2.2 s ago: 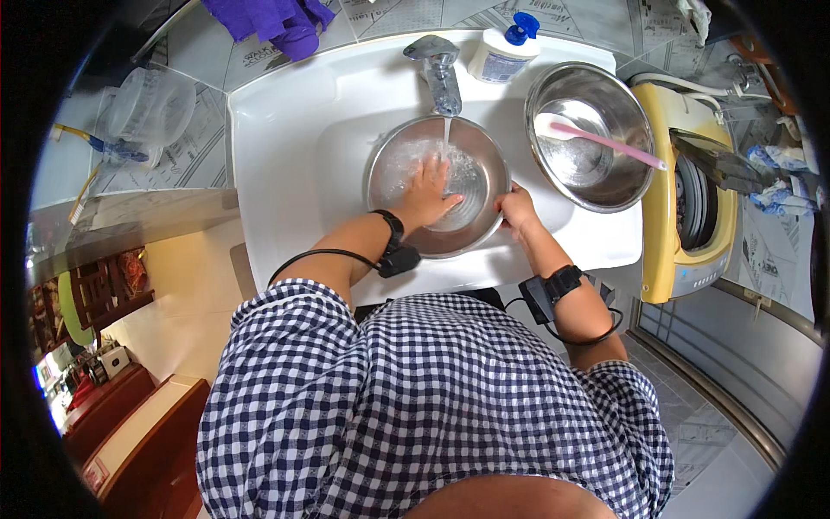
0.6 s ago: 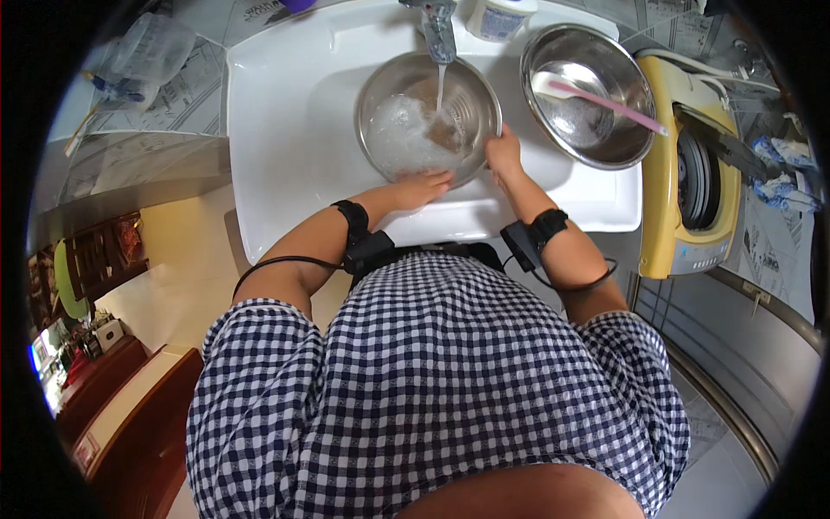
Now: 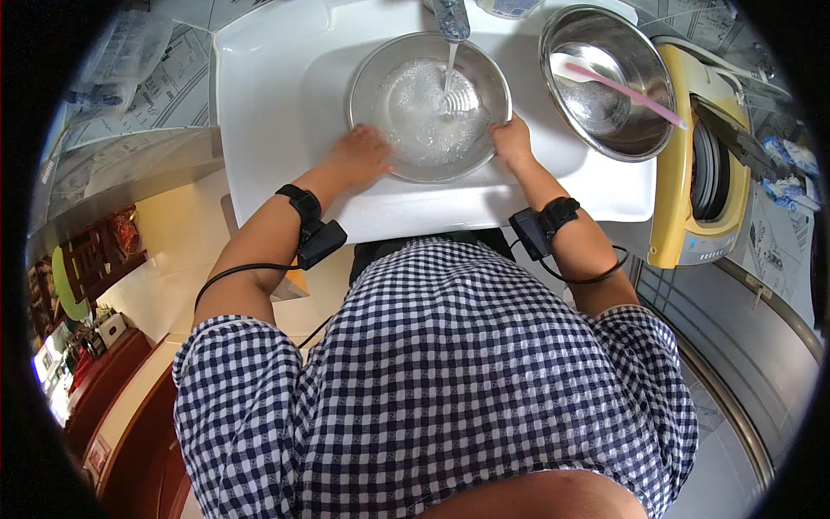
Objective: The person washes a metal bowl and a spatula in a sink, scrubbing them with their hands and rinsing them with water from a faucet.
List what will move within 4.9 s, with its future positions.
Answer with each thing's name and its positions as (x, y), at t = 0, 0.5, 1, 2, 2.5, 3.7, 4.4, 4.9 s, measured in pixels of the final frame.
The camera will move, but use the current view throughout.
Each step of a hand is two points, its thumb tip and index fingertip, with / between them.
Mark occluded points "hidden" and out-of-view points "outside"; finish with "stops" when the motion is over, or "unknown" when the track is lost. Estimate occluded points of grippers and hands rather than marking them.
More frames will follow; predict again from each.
steel bowl with ridged bottom: (429, 108) (430, 109) (432, 110) (434, 114) (443, 125) (378, 103) (403, 122) (397, 120)
left hand: (400, 175)/(402, 163) (459, 179)/(459, 169) (410, 184)/(416, 177) (383, 192)/(397, 167) (379, 144)/(384, 117) (334, 150)/(311, 107) (357, 161)/(341, 118) (355, 165)/(347, 124)
right hand: (493, 128)/(491, 118) (494, 122)/(492, 116) (492, 130)/(492, 121) (500, 123)/(499, 118) (499, 142)/(498, 142) (379, 164)/(371, 129) (372, 170)/(377, 135) (372, 131)/(393, 101)

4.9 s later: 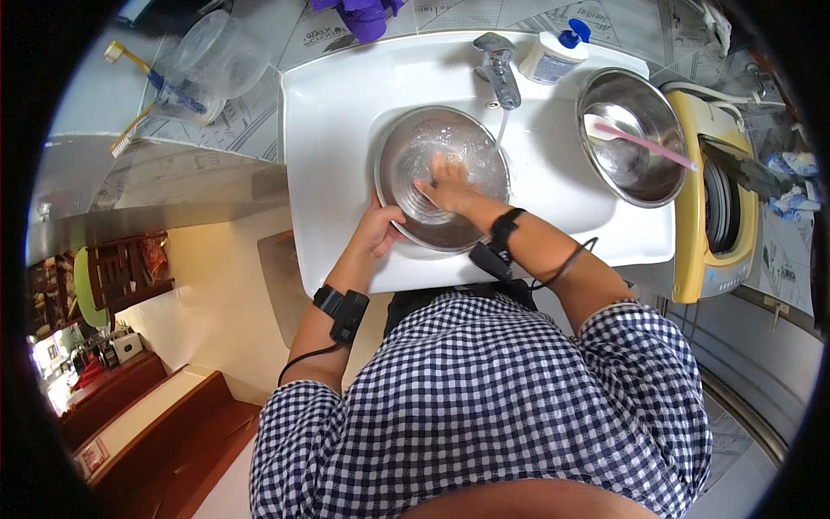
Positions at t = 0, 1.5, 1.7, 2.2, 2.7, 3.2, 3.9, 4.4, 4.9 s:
steel bowl with ridged bottom: (441, 179) (456, 147) (454, 145) (442, 152) (491, 156) (490, 180) (466, 158) (448, 147) (453, 142)
left hand: (404, 217)/(395, 180) (426, 183)/(405, 130) (419, 181)/(394, 137) (397, 188)/(382, 155) (496, 201)/(481, 165) (440, 183)/(445, 159) (428, 141)/(434, 124) (415, 144)/(395, 111) (419, 169)/(398, 132)
right hand: (418, 188)/(435, 161) (456, 205)/(450, 181) (428, 223)/(419, 197) (497, 171)/(516, 141) (541, 191)/(542, 167) (552, 186)/(552, 186) (491, 172)/(488, 143) (464, 196)/(471, 173) (481, 166)/(512, 156)

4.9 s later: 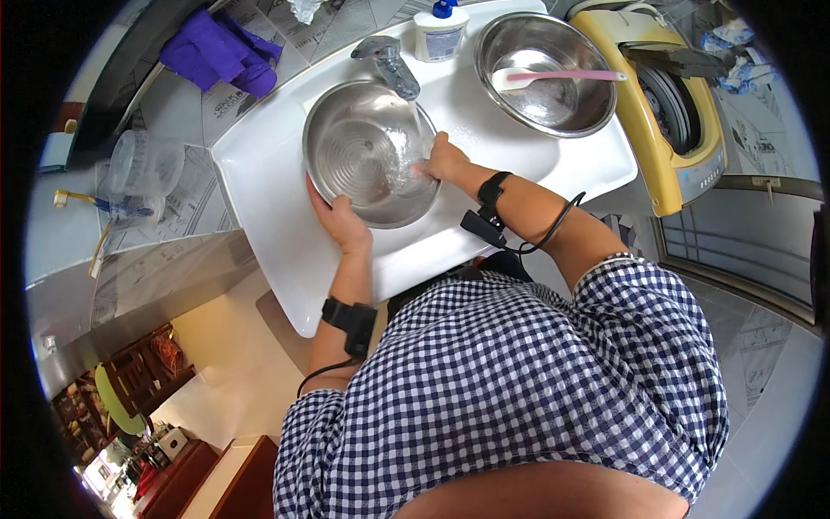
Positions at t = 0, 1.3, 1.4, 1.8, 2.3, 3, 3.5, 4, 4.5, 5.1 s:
steel bowl with ridged bottom: (371, 154) (382, 195) (383, 197) (381, 199) (368, 198) (405, 175) (434, 163) (411, 149) (401, 167) (373, 188)
left hand: (343, 195)/(315, 169) (360, 236)/(321, 199) (361, 239)/(321, 202) (356, 239)/(315, 201) (349, 238)/(313, 206) (375, 209)/(383, 201) (380, 171)/(396, 166) (361, 119)/(370, 116) (376, 170)/(356, 144) (318, 198)/(330, 191)
right hand: (410, 165)/(438, 142) (416, 181)/(396, 147) (420, 192)/(397, 163) (411, 180)/(393, 148) (403, 257)/(386, 246) (445, 224)/(444, 216) (457, 193)/(453, 188) (451, 122)/(446, 136) (448, 112)/(440, 121) (417, 128)/(415, 142)

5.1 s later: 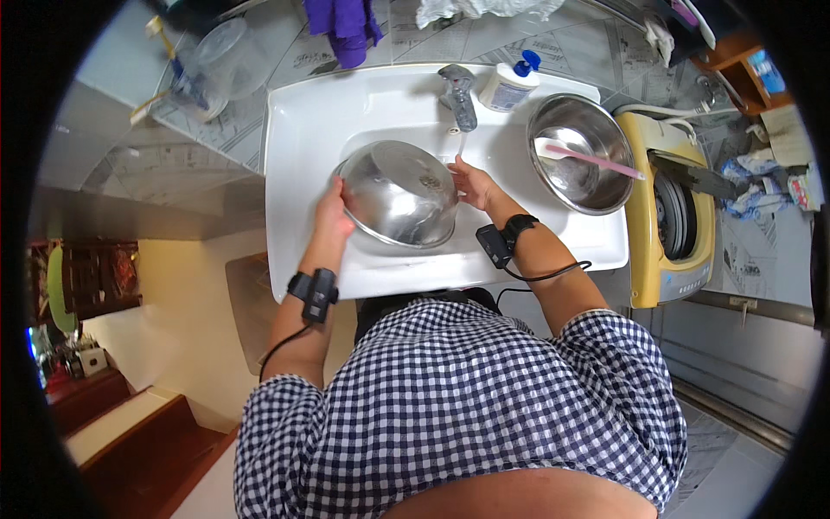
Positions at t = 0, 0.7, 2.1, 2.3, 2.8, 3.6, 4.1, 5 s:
steel bowl with ridged bottom: (397, 193) (424, 197) (393, 189) (402, 182) (392, 191) (432, 196) (385, 176) (381, 183)
left hand: (345, 178)/(359, 178) (355, 191)/(382, 183) (456, 203)/(464, 183) (454, 212)/(464, 191) (333, 160)/(344, 169) (374, 167)/(393, 173) (320, 205)/(339, 192) (320, 206)/(335, 197)
right hand: (459, 159)/(450, 170) (379, 208)/(372, 191) (443, 150)/(429, 159) (454, 149)/(439, 156) (444, 134)/(430, 146) (490, 178)/(482, 180) (454, 155)/(434, 169) (432, 156)/(439, 158)

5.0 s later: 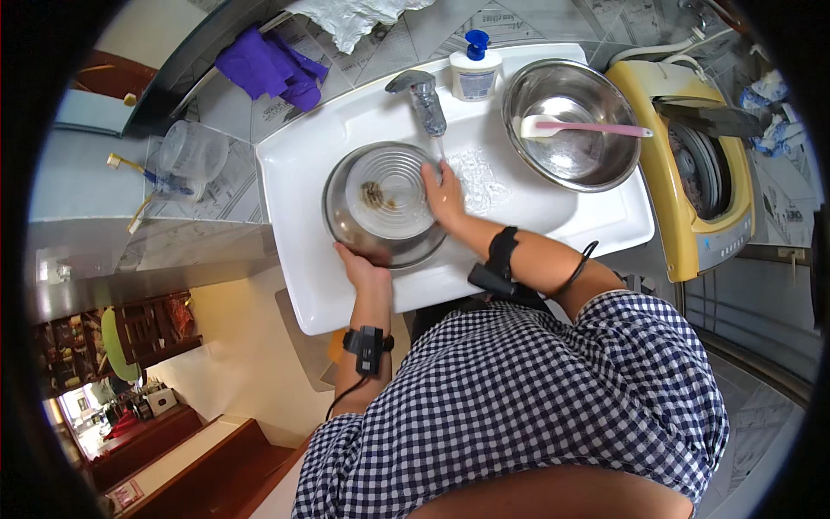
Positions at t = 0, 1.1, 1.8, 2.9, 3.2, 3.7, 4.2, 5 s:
steel bowl with ridged bottom: (386, 204) (445, 187) (455, 194) (342, 200) (338, 208) (336, 225) (322, 242) (288, 191)
smooth steel mixing bowl: (572, 125) (572, 125) (572, 125) (572, 125) (572, 125) (574, 125) (564, 136) (482, 154)
pink-handled spatula: (585, 126) (585, 126) (585, 126) (585, 126) (585, 126) (572, 137) (581, 167) (555, 170)
left hand: (334, 240)/(348, 227) (460, 248)/(472, 228) (470, 217)/(481, 221) (331, 266)/(291, 236) (321, 281)/(282, 252) (324, 294)/(287, 270) (323, 303)/(282, 298) (292, 247)/(260, 238)
right hand: (425, 166)/(436, 165) (495, 186)/(492, 149) (503, 186)/(511, 168) (394, 115)/(381, 86) (423, 154)/(408, 135) (583, 180)/(583, 137) (577, 181)/(582, 166) (552, 131)/(527, 134)

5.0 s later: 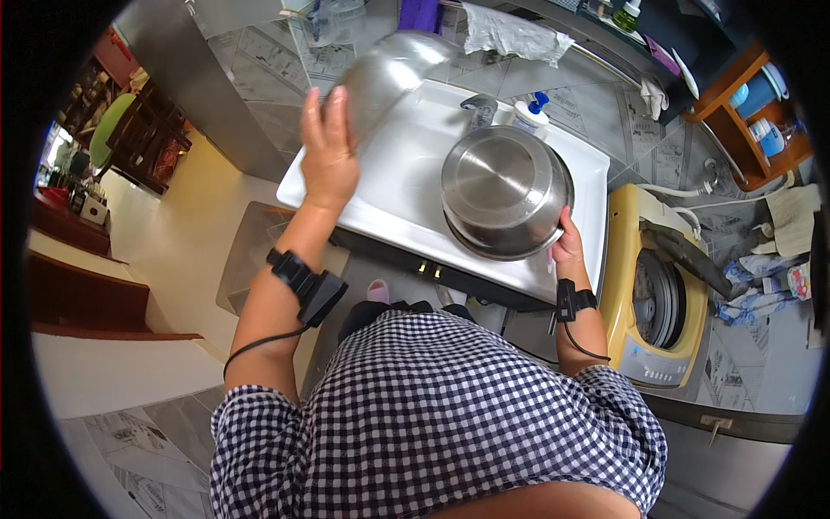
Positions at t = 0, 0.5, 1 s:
steel bowl with ridged bottom: (386, 86) (360, 125) (298, 223)
smooth steel mixing bowl: (506, 192) (550, 176) (332, 147)
pink-handled spatula: (555, 236) (478, 212) (357, 184)
left hand: (341, 132)/(342, 92) (322, 165)/(299, 127) (253, 208)/(282, 214)
right hand: (567, 207)/(546, 202) (587, 200)/(579, 194) (375, 189)/(371, 180)

